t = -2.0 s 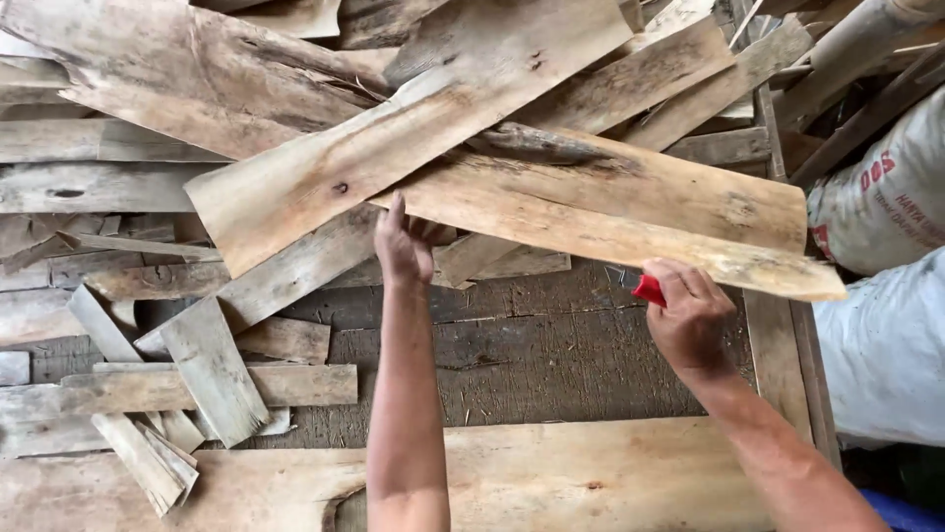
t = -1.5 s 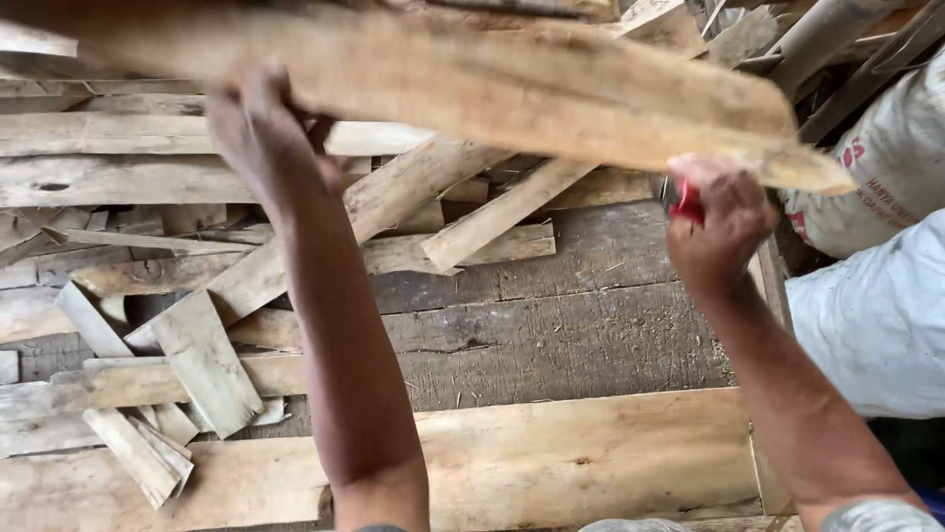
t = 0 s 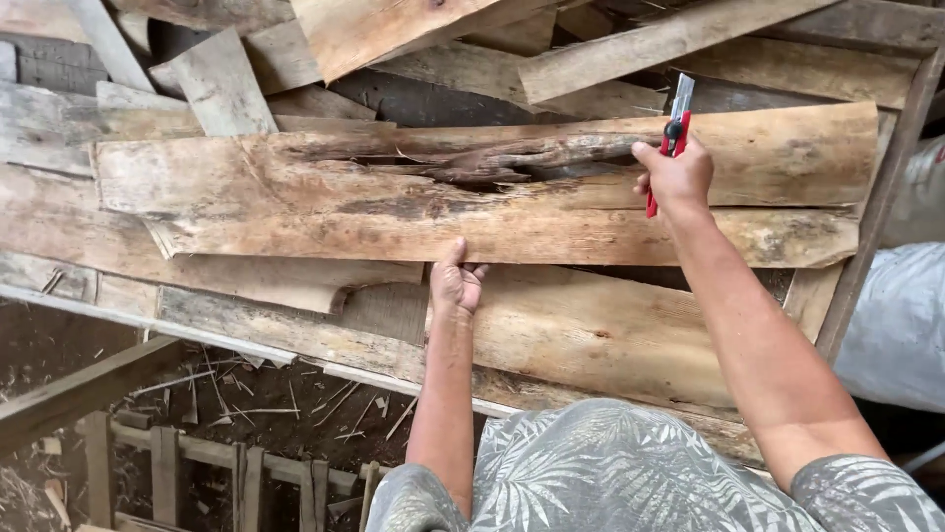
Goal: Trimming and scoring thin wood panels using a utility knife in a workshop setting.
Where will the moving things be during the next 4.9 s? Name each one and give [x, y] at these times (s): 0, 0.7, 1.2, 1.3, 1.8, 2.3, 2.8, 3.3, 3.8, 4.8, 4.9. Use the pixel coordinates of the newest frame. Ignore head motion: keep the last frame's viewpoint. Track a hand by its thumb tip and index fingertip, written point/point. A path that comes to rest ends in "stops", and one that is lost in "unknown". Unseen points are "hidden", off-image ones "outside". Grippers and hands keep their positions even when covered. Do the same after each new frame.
red utility knife: [673, 139] [742, 93] [614, 122] [566, 133] [714, 152] [593, 241] [690, 169] [634, 208] [537, 247] [489, 178] [487, 178]
long wood veneer sheet with dark split: [487, 195] [462, 157] [448, 153] [447, 154] [438, 150] [416, 160] [444, 159] [464, 158] [460, 156] [424, 158] [421, 152]
left hand: [463, 239]/[465, 240] [469, 154]/[415, 99] [482, 155]/[423, 103] [472, 158]/[421, 103] [462, 157]/[399, 107] [450, 156]/[403, 114] [444, 152]/[398, 119] [429, 156]/[395, 121] [441, 167]/[403, 120] [330, 110]/[300, 72] [325, 107]/[297, 71]
right hand: [636, 144]/[655, 148] [675, 99]/[695, 104] [564, 121]/[571, 131] [521, 131]/[528, 140] [631, 134]/[651, 142] [513, 244]/[531, 247] [641, 164]/[662, 146] [603, 208]/[622, 192] [521, 258]/[528, 244] [477, 191]/[482, 192] [476, 189]/[482, 191]

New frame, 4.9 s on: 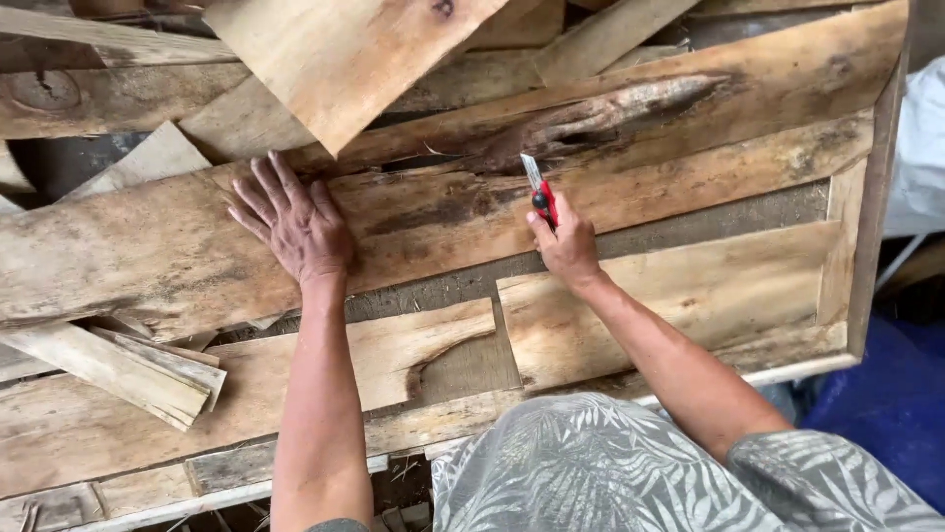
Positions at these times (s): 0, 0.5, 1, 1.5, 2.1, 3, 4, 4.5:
red utility knife: [540, 195] [539, 196] [550, 192] [563, 200] [801, 243] [819, 185] [789, 155] [789, 136]
long wood veneer sheet with dark split: [450, 192] [472, 193] [450, 195] [470, 195] [490, 192] [522, 180] [526, 185] [540, 179]
left hand: [320, 182]/[270, 152] [322, 184]/[269, 157] [293, 187]/[245, 166] [346, 181]/[256, 163] [522, 184]/[517, 148] [629, 152]/[609, 142] [694, 125]/[692, 77] [712, 113]/[704, 70]
right hand: [533, 212]/[538, 210] [533, 212]/[539, 206] [536, 207]/[539, 201] [552, 219]/[551, 213] [775, 242]/[782, 237] [793, 181]/[810, 176] [781, 170]/[801, 139] [779, 149]/[779, 135]

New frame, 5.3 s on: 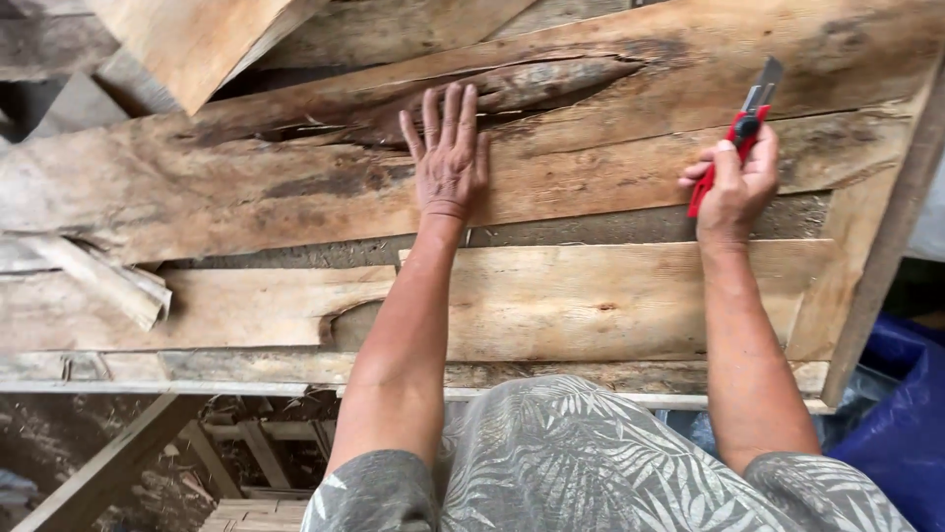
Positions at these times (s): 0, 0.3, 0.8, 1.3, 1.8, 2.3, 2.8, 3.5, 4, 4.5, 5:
red utility knife: [741, 134] [742, 134] [746, 130] [743, 133] [739, 122] [666, 50] [654, 53] [658, 134] [681, 74] [658, 39] [655, 112]
left hand: [487, 135]/[470, 89] [488, 134]/[462, 89] [495, 132]/[460, 88] [507, 128]/[463, 80] [648, 79]/[646, 19] [644, 75]/[635, 15] [640, 71]/[633, 13] [643, 67]/[637, 20] [642, 70]/[638, 9] [637, 70]/[635, 14] [641, 70]/[632, 29]
right hand: [724, 145]/[739, 121] [727, 144]/[739, 121] [729, 145]/[743, 122] [723, 146]/[733, 131] [719, 141]/[741, 109] [670, 84]/[689, 18] [669, 104]/[676, 35] [664, 176]/[675, 123] [686, 101]/[695, 54] [681, 86]/[678, 26] [669, 156]/[676, 101]

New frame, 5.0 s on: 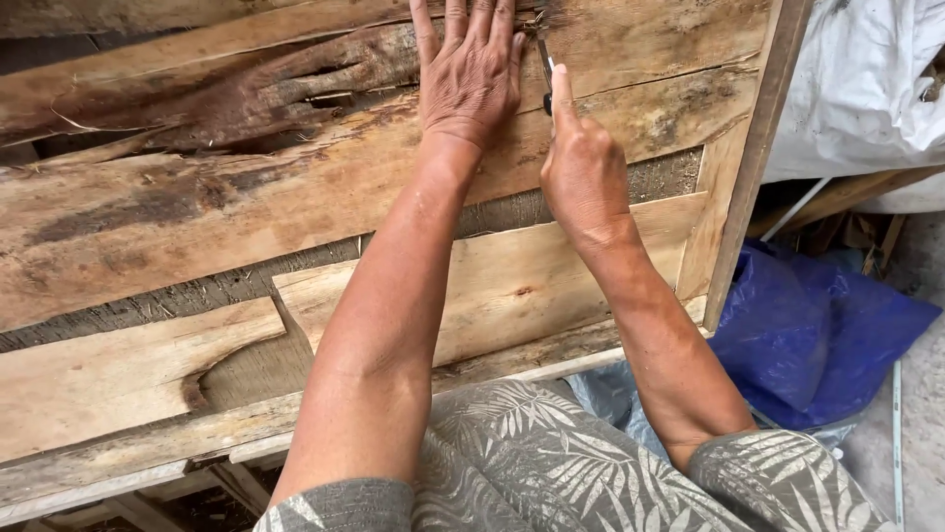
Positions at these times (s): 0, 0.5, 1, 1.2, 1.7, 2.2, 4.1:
red utility knife: [548, 83] [577, 128] outside outside [547, 6] [549, 7] [562, 128]
left hand: [525, 35]/outside [526, 30]/outside [526, 35]/outside [526, 33]/outside [525, 35]/outside [523, 35]/outside [515, 25]/[506, 48]
right hand: [567, 131]/[569, 70] [584, 169]/[591, 109] [562, 42]/outside [552, 43]/outside [554, 46]/outside [556, 45]/outside [573, 169]/[576, 109]

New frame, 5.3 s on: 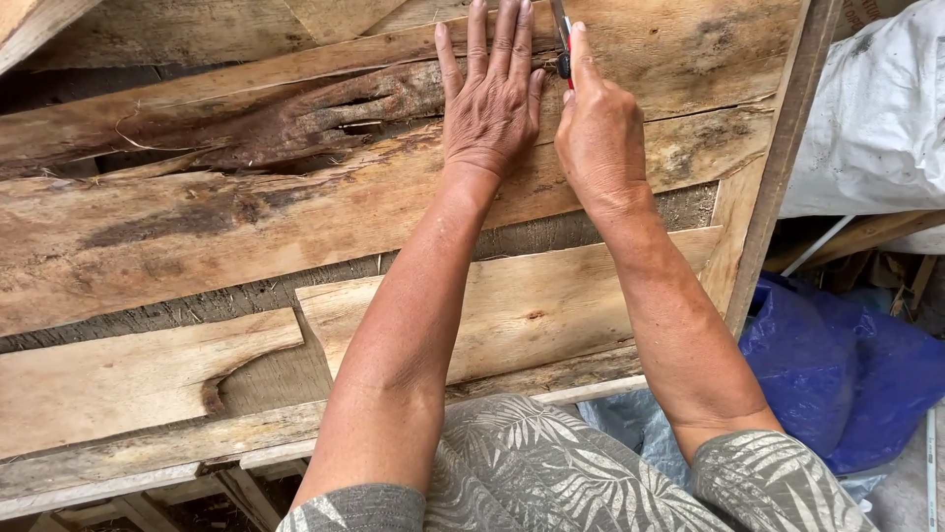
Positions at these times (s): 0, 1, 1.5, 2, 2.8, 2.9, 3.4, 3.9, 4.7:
red utility knife: [564, 53] [570, 145] [578, 172] [578, 164] [590, 181] [627, 177] [808, 38] [937, 65] [933, 155]
short wood veneer offcut: hidden hidden hidden hidden hidden hidden hidden [721, 79] [795, 55]
left hand: [544, 72]/[526, 6] [545, 72]/[528, 37] [548, 70]/[532, 11] [546, 70]/[536, 7] [548, 66]/[538, 3] [556, 68]/[540, 3] [561, 83]/[556, 19] [561, 82]/[555, 18] [548, 84]/[537, 18]
right hand: [575, 93]/[583, 25] [580, 187]/[589, 135] [587, 206]/[596, 155] [598, 222]/[592, 162] [586, 208]/[612, 154] [616, 202]/[648, 162] [772, 42]/[788, 45] [849, 42]/[878, 92] outside

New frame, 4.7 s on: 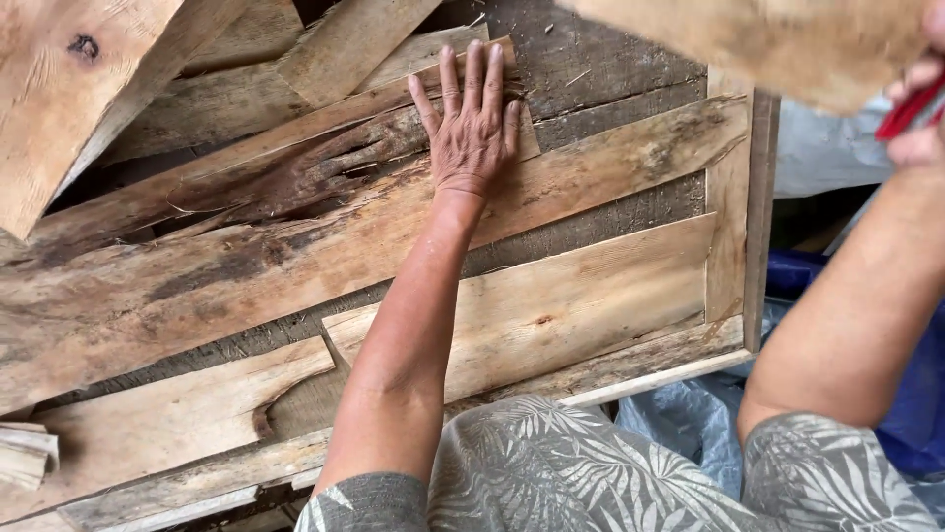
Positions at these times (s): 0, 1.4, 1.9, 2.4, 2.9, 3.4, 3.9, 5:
red utility knife: [912, 106] [619, 75] [725, 61] [812, 50] [803, 11] [790, 16] [516, 143] [395, 206]
long wood veneer sheet with dark split: [288, 229] [285, 223] [444, 153] [445, 151] [476, 147] [472, 150] [455, 158] [406, 184]
left hand: [518, 105]/[496, 51] [142, 339]/[108, 384] [167, 249]/[92, 246] [257, 190]/[183, 156] [261, 194]/[184, 164] [258, 193]/[185, 163] [255, 192]/[196, 157] [252, 214]/[202, 160]
right hand: [933, 52]/[915, 42] [572, 103]/[597, 86] unknown

